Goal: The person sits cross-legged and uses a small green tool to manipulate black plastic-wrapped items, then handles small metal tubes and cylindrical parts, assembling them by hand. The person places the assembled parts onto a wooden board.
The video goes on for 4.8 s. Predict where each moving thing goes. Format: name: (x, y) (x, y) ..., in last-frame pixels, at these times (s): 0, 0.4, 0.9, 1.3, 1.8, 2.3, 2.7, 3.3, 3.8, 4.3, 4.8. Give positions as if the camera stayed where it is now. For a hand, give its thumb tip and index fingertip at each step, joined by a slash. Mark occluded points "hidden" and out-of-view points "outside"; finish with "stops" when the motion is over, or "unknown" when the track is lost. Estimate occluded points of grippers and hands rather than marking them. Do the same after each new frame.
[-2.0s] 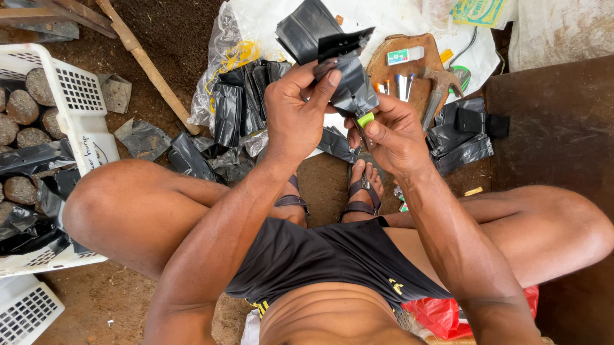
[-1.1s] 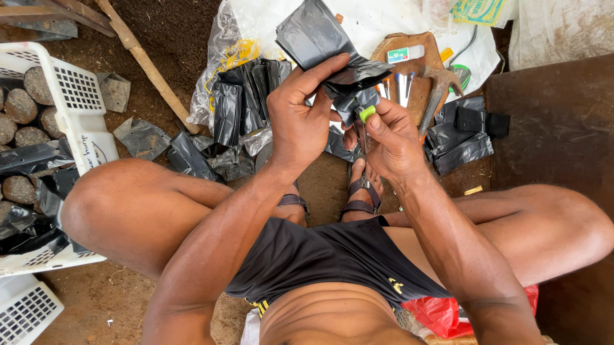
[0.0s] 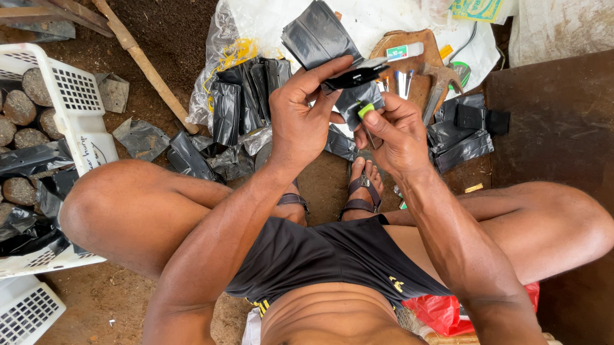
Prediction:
bunch of folded black plastic bags: (336, 58) (347, 71) (333, 68) (332, 63) (324, 56) (320, 51) (330, 55) (334, 58) (331, 57) (337, 60) (338, 61)
small green and metal stapler: (366, 115) (414, 106) (405, 96) (410, 97) (396, 101) (365, 113) (369, 110) (370, 108) (367, 117) (364, 117) (361, 117)
left hand: (343, 87)/(348, 59) (337, 108)/(346, 68) (328, 73)/(335, 95) (337, 76)/(339, 87) (322, 62)/(330, 69) (319, 56)/(326, 66) (329, 66)/(336, 66) (333, 69)/(338, 69) (330, 67)/(337, 67) (335, 71)/(343, 69) (336, 72)/(343, 71)
right hand: (368, 113)/(359, 107) (378, 109)/(379, 106) (371, 96)/(374, 100) (371, 95)/(377, 101) (371, 107)/(368, 98) (373, 116)/(357, 97) (376, 113)/(364, 94) (376, 111)/(364, 95) (374, 116)/(358, 104) (369, 117)/(354, 99) (364, 117)/(355, 102)

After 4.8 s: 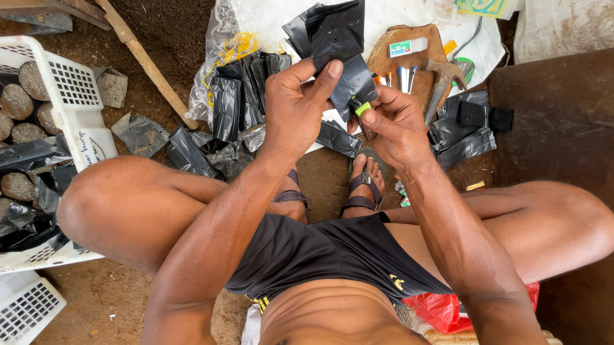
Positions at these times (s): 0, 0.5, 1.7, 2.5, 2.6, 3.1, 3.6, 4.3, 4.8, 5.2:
bunch of folded black plastic bags: (340, 56) (344, 64) (319, 45) (329, 49) (330, 49) (336, 52) (330, 48) (335, 53) (341, 59) (335, 59)
small green and metal stapler: (363, 113) (413, 104) (381, 106) (367, 104) (368, 103) (369, 98) (358, 114) (374, 109) (407, 95) (407, 97)
left hand: (337, 67)/(345, 66) (344, 81)/(349, 69) (319, 52)/(324, 50) (328, 59)/(333, 61) (327, 60)/(334, 61) (334, 63)/(339, 62) (327, 61)/(336, 57) (333, 64)/(341, 63) (341, 83)/(345, 75) (332, 73)/(337, 84)
right hand: (366, 114)/(357, 98) (375, 101)/(378, 100) (392, 106)/(366, 94) (369, 111)/(359, 89) (370, 110)/(360, 88) (368, 104)/(364, 89) (361, 121)/(349, 103) (372, 122)/(360, 98) (371, 101)/(376, 83) (372, 93)/(375, 96)

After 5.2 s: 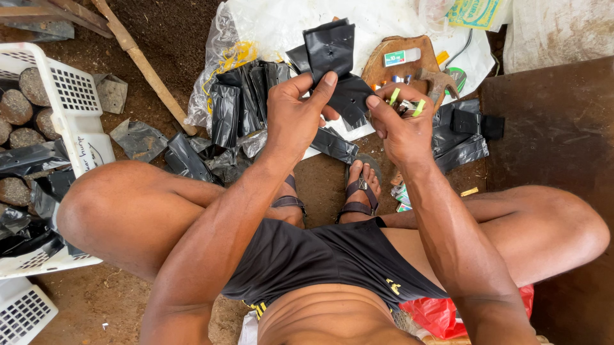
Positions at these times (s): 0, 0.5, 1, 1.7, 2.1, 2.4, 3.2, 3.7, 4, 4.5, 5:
bunch of folded black plastic bags: (336, 67) (321, 52) (327, 54) (337, 60) (340, 61) (341, 63) (343, 65) (343, 65) (346, 68) (345, 69) (335, 67)
small green and metal stapler: (406, 104) (371, 111) (363, 113) (366, 111) (367, 110) (367, 109) (360, 124) (359, 121) (359, 121) (412, 109) (397, 112)
left hand: (333, 80)/(337, 91) (321, 60)/(323, 61) (327, 65)/(331, 68) (337, 71)/(339, 70) (339, 74)/(342, 72) (340, 77)/(341, 75) (341, 78)/(345, 74) (342, 78)/(346, 75) (344, 81)/(348, 80) (350, 104)/(351, 88) (335, 78)/(339, 86)
right hand: (371, 100)/(375, 102) (383, 110)/(360, 96) (366, 120)/(356, 99) (368, 117)/(359, 98) (369, 115)/(361, 98) (369, 115)/(360, 100) (363, 126)/(352, 109) (363, 125)/(351, 106) (361, 123)/(352, 106) (381, 110)/(387, 92) (364, 100)/(370, 104)

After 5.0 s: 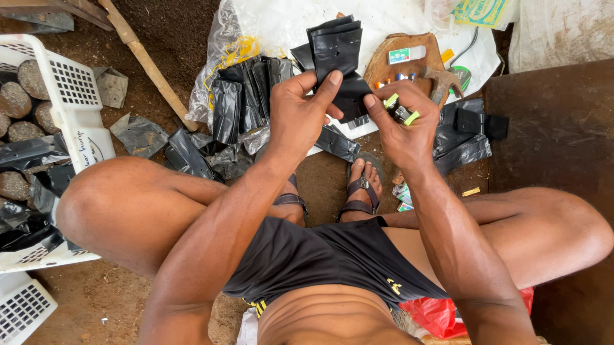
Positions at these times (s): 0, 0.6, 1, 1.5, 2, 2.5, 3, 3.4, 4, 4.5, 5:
bunch of folded black plastic bags: (340, 65) (349, 28) (335, 10) (339, 14) (350, 18) (355, 22) (355, 21) (357, 24) (360, 27) (357, 32) (355, 25)
small green and metal stapler: (401, 111) (414, 87) (392, 82) (374, 85) (379, 85) (380, 81) (380, 87) (375, 87) (407, 76) (421, 72) (415, 78)
left hand: (339, 77)/(343, 85) (345, 39)/(350, 49) (332, 15)/(341, 23) (337, 18)/(340, 36) (348, 28)/(354, 33) (353, 31)/(355, 42) (352, 30)/(360, 30) (356, 33)/(362, 33) (356, 41)/(360, 42) (356, 45)/(363, 54) (353, 35)/(356, 47)
right hand: (368, 99)/(374, 103) (379, 82)/(382, 89) (400, 81)/(374, 73) (380, 86)/(369, 69) (384, 86)/(373, 70) (382, 83)/(375, 74) (388, 87)/(369, 78) (382, 88)/(367, 80) (382, 79)/(383, 78) (379, 78)/(396, 67) (385, 81)/(387, 85)

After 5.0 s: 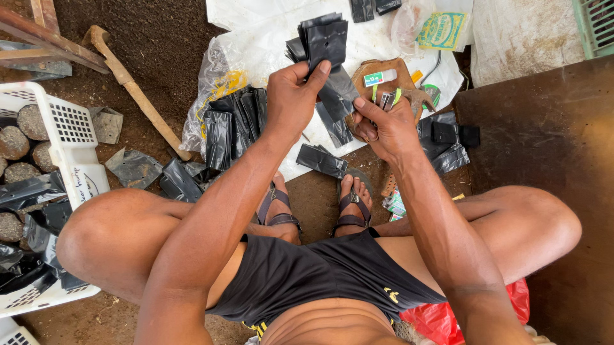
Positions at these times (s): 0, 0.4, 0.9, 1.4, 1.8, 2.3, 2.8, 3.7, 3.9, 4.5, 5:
bunch of folded black plastic bags: (328, 58) (313, 44) (327, 51) (331, 54) (333, 57) (332, 54) (336, 58) (337, 59) (338, 61) (339, 69) (325, 65)
small green and metal stapler: (386, 99) (356, 104) (359, 105) (360, 103) (357, 104) (358, 111) (356, 111) (354, 108) (353, 107) (400, 93) (386, 96)
left hand: (328, 66)/(331, 75) (312, 47)/(319, 53) (327, 60)/(331, 66) (330, 62)/(334, 65) (334, 65)/(337, 70) (332, 62)/(336, 67) (336, 66)/(339, 70) (336, 68)/(339, 68) (340, 70)/(342, 71) (341, 90)/(343, 83) (326, 72)/(330, 85)
right hand: (360, 103)/(362, 106) (369, 97)/(346, 86) (366, 104)/(351, 91) (365, 101)/(352, 93) (360, 99)/(352, 97) (366, 106)/(345, 101) (363, 106)/(347, 101) (359, 102)/(349, 104) (354, 101)/(345, 100) (372, 96)/(372, 83) (351, 109)/(364, 98)

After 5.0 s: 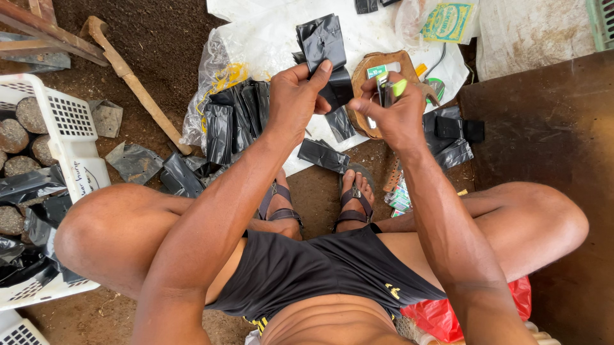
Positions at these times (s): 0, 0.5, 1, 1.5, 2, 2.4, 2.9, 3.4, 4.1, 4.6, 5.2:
bunch of folded black plastic bags: (327, 58) (331, 62) (318, 44) (319, 43) (329, 47) (329, 48) (332, 50) (329, 49) (334, 52) (339, 61) (334, 63)
small green and metal stapler: (390, 90) (389, 95) (375, 99) (358, 103) (362, 103) (362, 101) (362, 100) (358, 106) (352, 106) (398, 91) (394, 91)
left hand: (329, 65)/(333, 79) (332, 66)/(333, 75) (316, 48)/(323, 53) (318, 49)/(324, 50) (330, 57)/(334, 58) (331, 58)/(334, 59) (331, 59)/(336, 56) (330, 56)/(335, 56) (335, 62)/(341, 62) (337, 86)/(344, 69) (332, 67)/(335, 81)
right hand: (353, 104)/(367, 92) (359, 91)/(364, 90) (389, 94)/(365, 90) (367, 98)/(350, 89) (369, 99)/(351, 89) (369, 96)/(351, 88) (366, 91)/(355, 93) (366, 98)/(344, 92) (355, 97)/(345, 95) (371, 91)/(374, 88) (364, 88)/(366, 91)

